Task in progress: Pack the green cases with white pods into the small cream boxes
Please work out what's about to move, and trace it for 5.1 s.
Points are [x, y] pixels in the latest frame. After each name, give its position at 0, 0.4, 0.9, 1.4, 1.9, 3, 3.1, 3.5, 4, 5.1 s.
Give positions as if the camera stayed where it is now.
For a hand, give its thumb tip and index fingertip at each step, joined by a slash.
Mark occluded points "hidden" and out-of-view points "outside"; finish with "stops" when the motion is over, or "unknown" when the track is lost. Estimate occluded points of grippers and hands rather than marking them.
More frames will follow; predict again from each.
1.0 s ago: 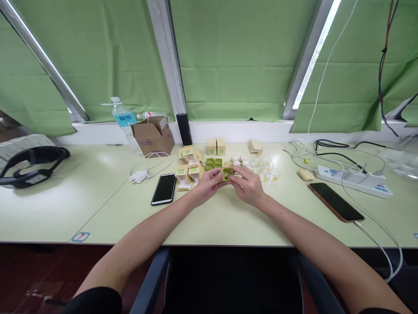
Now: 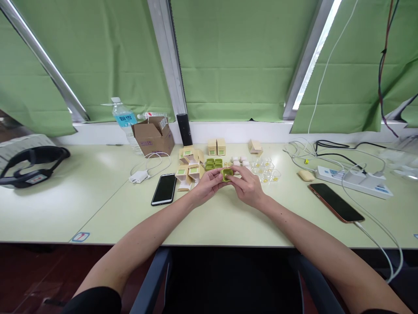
green case: [227, 174] [227, 174] [227, 176] [227, 176] [228, 175] [222, 169] [223, 171] [218, 167] [223, 171] [223, 173]
white pod: hidden hidden hidden hidden hidden [236, 170] [237, 169] [236, 167] [231, 173] [229, 175]
left hand: [225, 176]/[230, 170] [225, 176]/[230, 170] [224, 176]/[229, 171] [224, 176]/[229, 171] [224, 177]/[229, 170] [219, 170]/[222, 165] [220, 170]/[223, 166] [219, 167]/[219, 162] [226, 173]/[224, 166] [228, 180]/[227, 165]
right hand: [233, 179]/[225, 178] [234, 178]/[225, 179] [231, 180]/[225, 177] [231, 181]/[224, 177] [232, 180]/[224, 181] [241, 171]/[238, 169] [241, 171]/[238, 170] [235, 170]/[236, 165] [230, 174]/[227, 172] [226, 177]/[224, 174]

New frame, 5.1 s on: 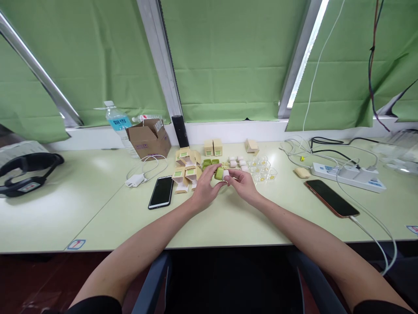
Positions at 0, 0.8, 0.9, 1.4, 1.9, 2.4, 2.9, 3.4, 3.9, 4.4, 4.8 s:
left hand: [226, 180]/[223, 166] [225, 181]/[224, 164] [225, 181]/[224, 164] [221, 176]/[220, 164] [227, 177]/[226, 171] [227, 179]/[227, 169] [226, 179]/[226, 170] [227, 177]/[226, 171] [225, 178]/[226, 170] [227, 178]/[227, 170] [228, 179]/[229, 174]

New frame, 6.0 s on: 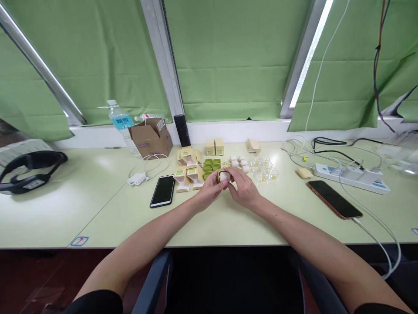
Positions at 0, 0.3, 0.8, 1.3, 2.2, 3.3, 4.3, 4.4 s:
green case: [222, 176] [225, 174] [215, 168] [214, 164] [224, 180] [224, 183] [226, 181] [226, 175]
white pod: [225, 176] [227, 174] [217, 167] [218, 168] hidden hidden hidden hidden
clear plastic cover: hidden hidden [260, 180] [230, 181] [225, 189] [225, 189] [226, 187] [227, 182]
left hand: [228, 182]/[230, 173] [223, 175]/[228, 169] [213, 167]/[216, 162] [215, 169]/[212, 157] [225, 184]/[229, 175] [221, 187]/[229, 178] [220, 178]/[222, 175] [224, 179]/[223, 174]
right hand: [228, 181]/[222, 168] [228, 179]/[224, 167] [263, 175]/[261, 174] [238, 185]/[234, 183] [227, 192]/[225, 172] [226, 192]/[225, 172] [225, 188]/[227, 174] [226, 182]/[229, 173]

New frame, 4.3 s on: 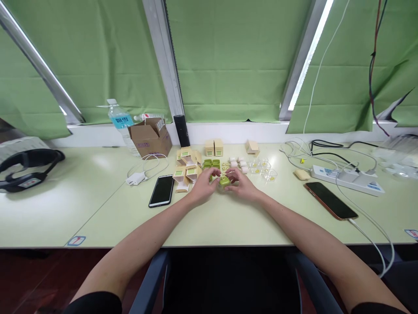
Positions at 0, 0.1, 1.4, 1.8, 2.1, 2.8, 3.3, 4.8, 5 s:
small cream box: [185, 153] [185, 153] [185, 153] [185, 153] [185, 153] [192, 141] [223, 166] [229, 169] [228, 169]
left hand: [219, 179]/[221, 176] [223, 180]/[222, 174] [221, 182]/[223, 175] [220, 182]/[223, 178] [203, 164]/[202, 156] [202, 153]/[201, 148] [226, 176]/[223, 159] [229, 187]/[227, 162] [228, 183]/[226, 163]
right hand: [224, 189]/[226, 175] [225, 183]/[228, 174] [230, 186]/[232, 178] [232, 187]/[231, 176] [232, 188]/[230, 174] [230, 177]/[231, 164] [229, 182]/[223, 165] [233, 172]/[234, 162] [232, 174]/[233, 162]

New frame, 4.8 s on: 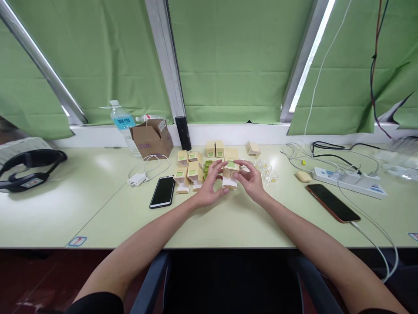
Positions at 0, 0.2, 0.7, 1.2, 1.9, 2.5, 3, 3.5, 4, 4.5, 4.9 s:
green case: [230, 184] [230, 184] [230, 184] [230, 184] [230, 184] [230, 184] [230, 184] [230, 184] [230, 184] [230, 181] [241, 168]
clear plastic cover: [229, 189] [229, 189] [229, 189] [229, 189] [229, 189] [229, 189] [229, 189] [229, 189] [229, 189] [230, 187] [240, 173]
small cream box: [230, 171] [229, 171] [226, 168] [225, 169] [227, 168] [226, 169] [226, 168] [227, 168] [225, 167] [215, 164] [223, 180]
left hand: [230, 189]/[228, 164] [229, 184]/[227, 164] [224, 177]/[222, 168] unknown
right hand: [234, 174]/[235, 163] [234, 176]/[234, 163] [232, 182]/[230, 166] [229, 186]/[229, 167] [230, 181]/[230, 167] [229, 180]/[229, 168] [230, 178]/[229, 168] [229, 180]/[230, 169] [229, 182]/[227, 172] [231, 185]/[228, 168] [239, 175]/[240, 164]

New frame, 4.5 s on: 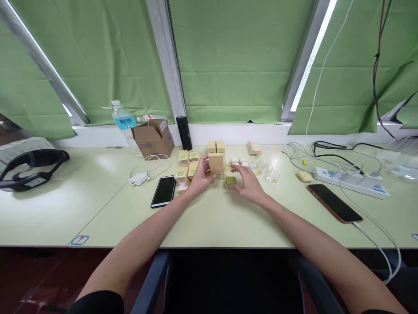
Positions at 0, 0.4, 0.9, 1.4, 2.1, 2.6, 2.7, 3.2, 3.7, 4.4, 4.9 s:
green case: [231, 181] [242, 168] [241, 167] [241, 166] [241, 166] [240, 165] [233, 171] [232, 173] [228, 181] stops
clear plastic cover: [231, 187] [241, 173] [239, 171] [238, 170] [238, 170] [236, 169] [228, 174] [229, 177] hidden hidden hidden
small cream box: [216, 164] [223, 180] [226, 182] [226, 185] stops
left hand: [219, 174]/[212, 158] [219, 188]/[225, 171] [230, 192]/[223, 166] [224, 188]/[223, 164] [224, 186]/[222, 167] [224, 177]/[229, 172] [223, 178]/[229, 171] [217, 179]/[225, 166] stops
right hand: [231, 185]/[229, 168] [240, 174]/[241, 164] [238, 171]/[244, 159] [238, 170]/[245, 158] [239, 170]/[245, 158] [237, 173]/[245, 160] [232, 178]/[238, 164] [232, 180]/[233, 171] [231, 178]/[227, 180] [226, 180]/[227, 182] [241, 168]/[242, 168]

